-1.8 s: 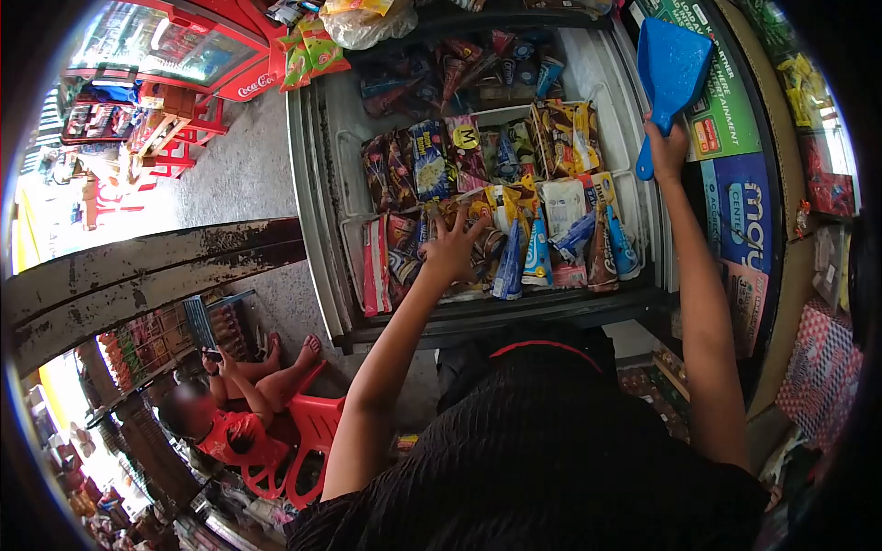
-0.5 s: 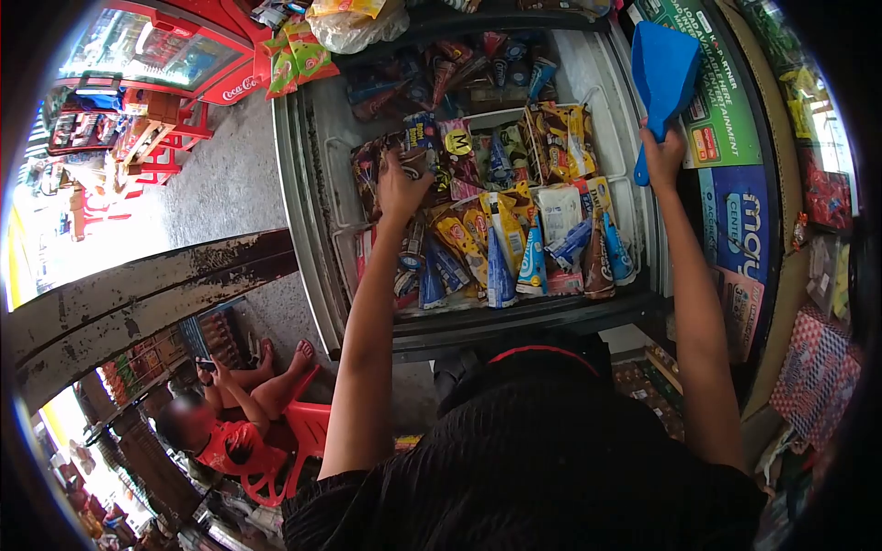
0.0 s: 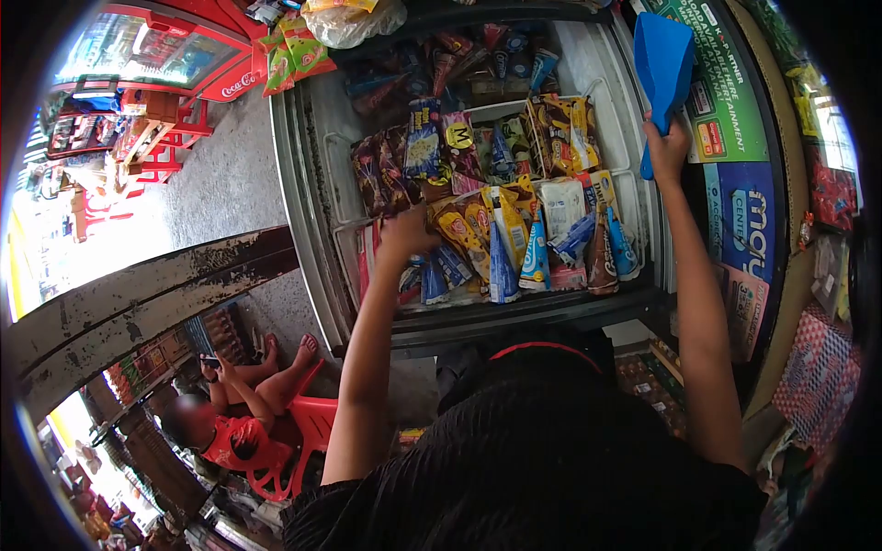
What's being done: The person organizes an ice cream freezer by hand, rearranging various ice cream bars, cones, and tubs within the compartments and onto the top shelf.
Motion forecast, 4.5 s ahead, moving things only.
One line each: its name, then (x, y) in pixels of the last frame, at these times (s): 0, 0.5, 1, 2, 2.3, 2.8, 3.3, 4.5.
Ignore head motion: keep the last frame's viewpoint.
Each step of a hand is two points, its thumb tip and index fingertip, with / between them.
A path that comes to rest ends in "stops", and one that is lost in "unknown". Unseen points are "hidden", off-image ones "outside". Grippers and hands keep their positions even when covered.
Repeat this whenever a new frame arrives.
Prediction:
blue plastic scoop: (661, 76) (663, 74) (687, 88) (699, 100) (703, 108) (701, 106) (701, 104) (678, 78)
blue ice cream bar packet: (423, 141) (359, 148) hidden hidden hidden hidden hidden (430, 166)
left hand: (439, 240)/(425, 207) (370, 165)/(349, 150) (448, 104)/(447, 108) (495, 109)/(506, 111) (494, 122)/(502, 121) (499, 125)/(497, 124) (493, 132)/(488, 130) (427, 243)/(419, 229)
right hand: (648, 119)/(649, 109) (648, 119)/(649, 110) (654, 134)/(654, 120) (653, 129)/(660, 124) (658, 136)/(666, 132) (657, 133)/(665, 130) (654, 131)/(664, 134) (652, 124)/(653, 116)

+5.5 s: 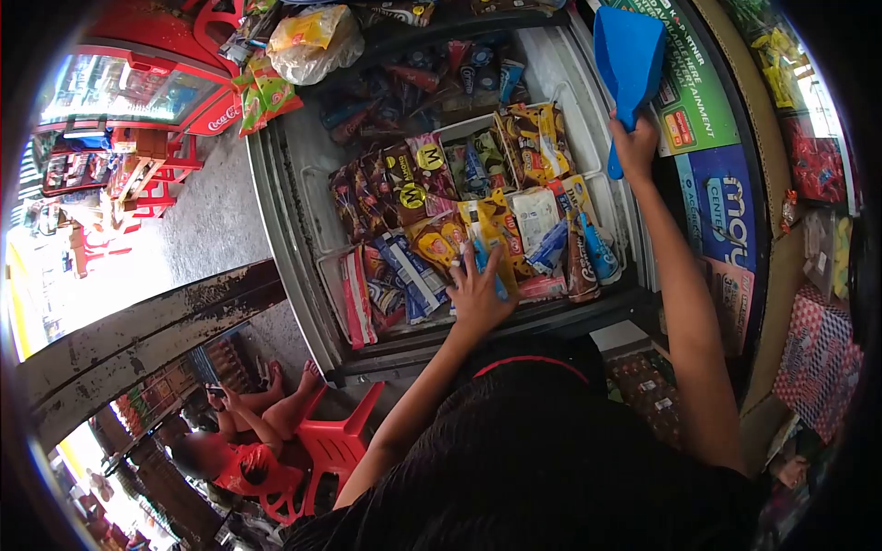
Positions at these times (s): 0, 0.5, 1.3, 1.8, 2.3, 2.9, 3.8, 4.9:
light blue ice cream cone: (491, 273) (440, 228) hidden hidden hidden hidden hidden hidden
blue ice cream cone: (549, 248) (549, 248) hidden hidden (447, 172) hidden hidden hidden
brown ice cream cone: (580, 269) (580, 269) (580, 269) (585, 276) (477, 149) hidden hidden hidden
left hand: (512, 297)/(498, 246) (440, 192)/(426, 173) (592, 271)/(580, 218) (595, 254)/(585, 230) (438, 130)/(431, 122) (588, 258)/(600, 236) (374, 287)/(354, 262) (347, 218)/(323, 206)

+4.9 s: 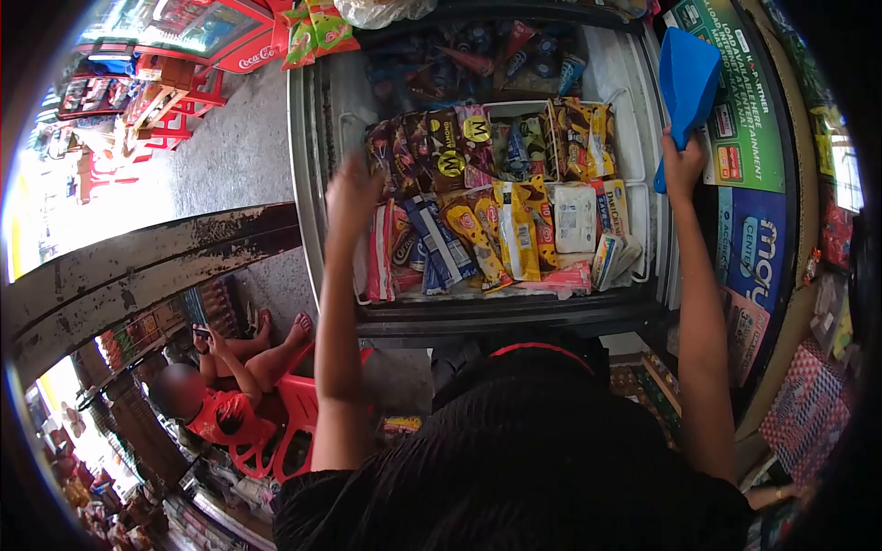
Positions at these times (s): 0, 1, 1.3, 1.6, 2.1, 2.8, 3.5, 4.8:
blue plastic scoop: (686, 88) outside hidden hidden hidden hidden hidden hidden
blue ice cream bar packet: (440, 241) (440, 241) (440, 241) (440, 241) (440, 241) (429, 238) (408, 224) (409, 155)
pink and yellow ice pop packet: (379, 252) (386, 247) (342, 258) (329, 253) (350, 231) (356, 213) (358, 228) (363, 243)
left hand: (386, 173)/(361, 155) (387, 255)/(372, 232) (343, 257)/(335, 239) (357, 240)/(327, 226) (397, 244)/(399, 225) (395, 202)/(382, 190) (426, 251)/(406, 217) (420, 230)/(410, 205)
right hand: (668, 133)/(670, 126) outside outside (434, 266)/(410, 261) (444, 291)/(406, 256) (444, 254)/(424, 223) (401, 207)/(389, 190) (441, 159)/(403, 159)

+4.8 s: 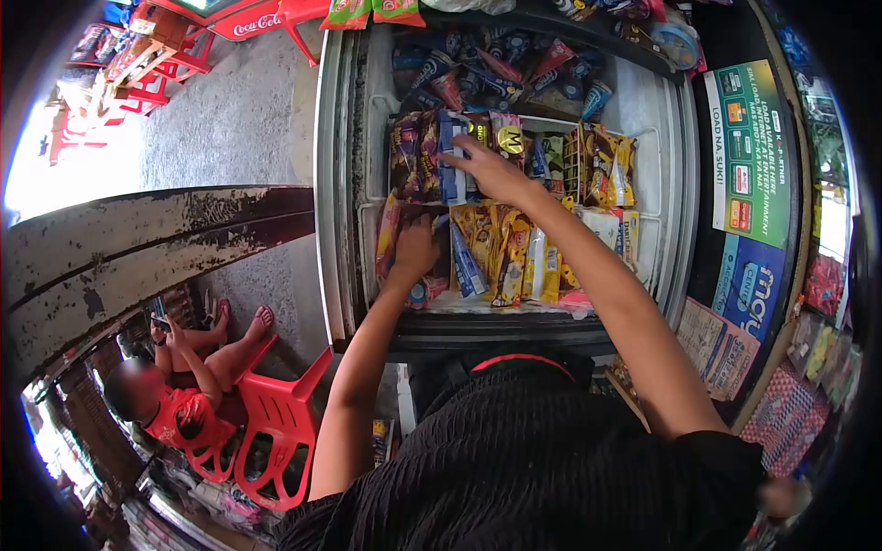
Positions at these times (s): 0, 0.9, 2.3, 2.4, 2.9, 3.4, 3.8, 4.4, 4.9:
pink and yellow ice pop packet: (387, 234) (387, 234) (387, 234) (387, 234) (387, 234) (387, 234) (394, 235) (400, 236) (408, 236)
red Cornetto cone: hidden hidden (580, 260) (574, 259) (573, 197) (519, 63) (523, 71) stops
dark blue ice cream cone: (466, 264) (466, 264) (466, 264) (466, 264) (466, 264) (454, 250) (452, 179) (424, 95) hidden
yellow and brown ice cream packet: hidden hidden (451, 230) (491, 234) (511, 255) stops
left hand: (436, 235)/(429, 208) (441, 41)/(448, 49) (459, 265)/(440, 257) (499, 272)/(480, 265) (464, 265)/(453, 255) (467, 270)/(445, 243) (470, 189)/(457, 175) (411, 265)/(397, 242) (415, 269)/(411, 251)
right hand: (481, 165)/(442, 158) (437, 254)/(426, 237) (591, 218)/(577, 204) (586, 226)/(576, 204) (586, 161)/(562, 163) (516, 79)/(524, 66) (479, 197)/(474, 177) (408, 99)/(410, 96) (488, 293)/(483, 275)

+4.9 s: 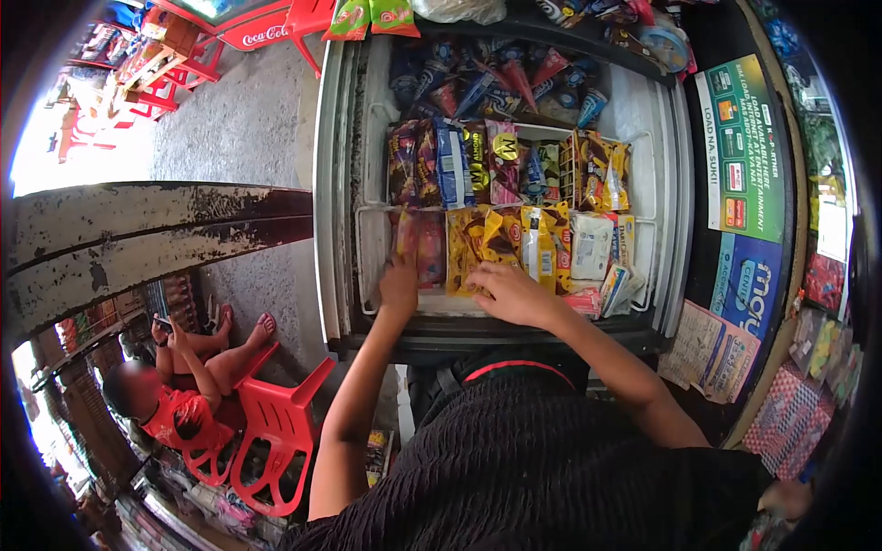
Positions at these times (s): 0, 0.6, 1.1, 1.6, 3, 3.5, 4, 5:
pink ice cream cone: (582, 300) (582, 300) (582, 300) (582, 300) (582, 300) (582, 300) (569, 305) (587, 213)
yellow and brown ice cream packet: (496, 245) (500, 251) (501, 261) (548, 260) (558, 277) (523, 274) (515, 270) (521, 252)
left hand: (411, 273)/(408, 255) (465, 259)/(464, 234) (479, 241)/(467, 214) (488, 263)/(468, 235) (511, 246)/(501, 230) (506, 246)/(483, 229) (511, 252)/(478, 229) (535, 270)/(497, 230)
right hand: (480, 294)/(475, 276) (512, 271)/(508, 229) (526, 279)/(522, 249) (561, 264)/(570, 227) (556, 282)/(575, 257) (579, 316)/(583, 300) (574, 315)/(586, 285) (613, 217)/(600, 211)

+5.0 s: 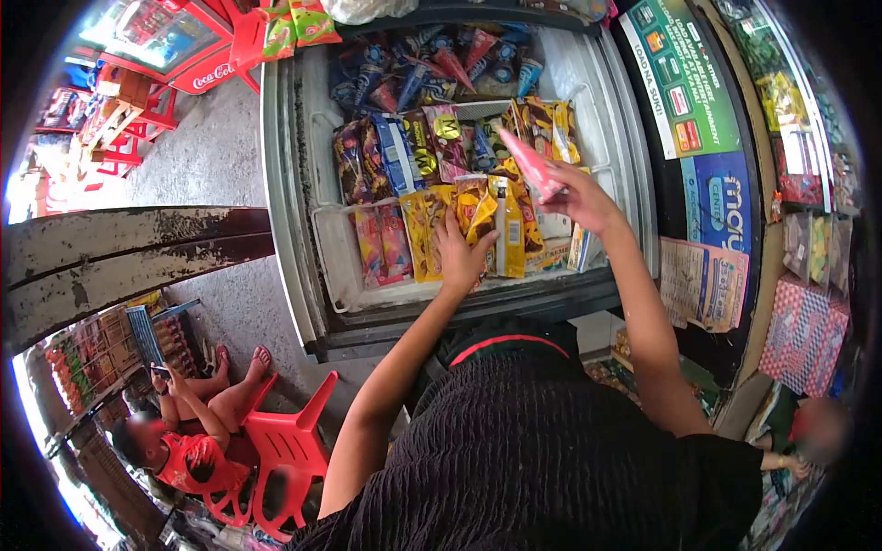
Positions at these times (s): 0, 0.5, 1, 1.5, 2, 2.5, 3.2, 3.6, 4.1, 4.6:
pink ice cream cone: (531, 165) (438, 65) (446, 78) (446, 78) (446, 78) (446, 78) (446, 78) (446, 78) hidden hidden
purple and white ice cream packet: hidden hidden hidden hidden hidden (571, 11) outside outside outside outside
pink and yellow ice pop packet: hidden hidden hidden hidden hidden hidden outside outside (438, 63) (430, 97)
left hand: (495, 237)/(449, 205) (476, 237)/(435, 206) (443, 185)/(432, 172) (328, 54)/(318, 2) (324, 69)/(318, 5) (364, 138)/(367, 130) outside outside (453, 60)/(456, 59) (431, 72)/(446, 91)
right hand: (556, 162)/(545, 162) (427, 88)/(434, 83) (464, 123)/(457, 125) (465, 119)/(456, 120) outside (577, 7)/(571, 15) outside outside outside outside

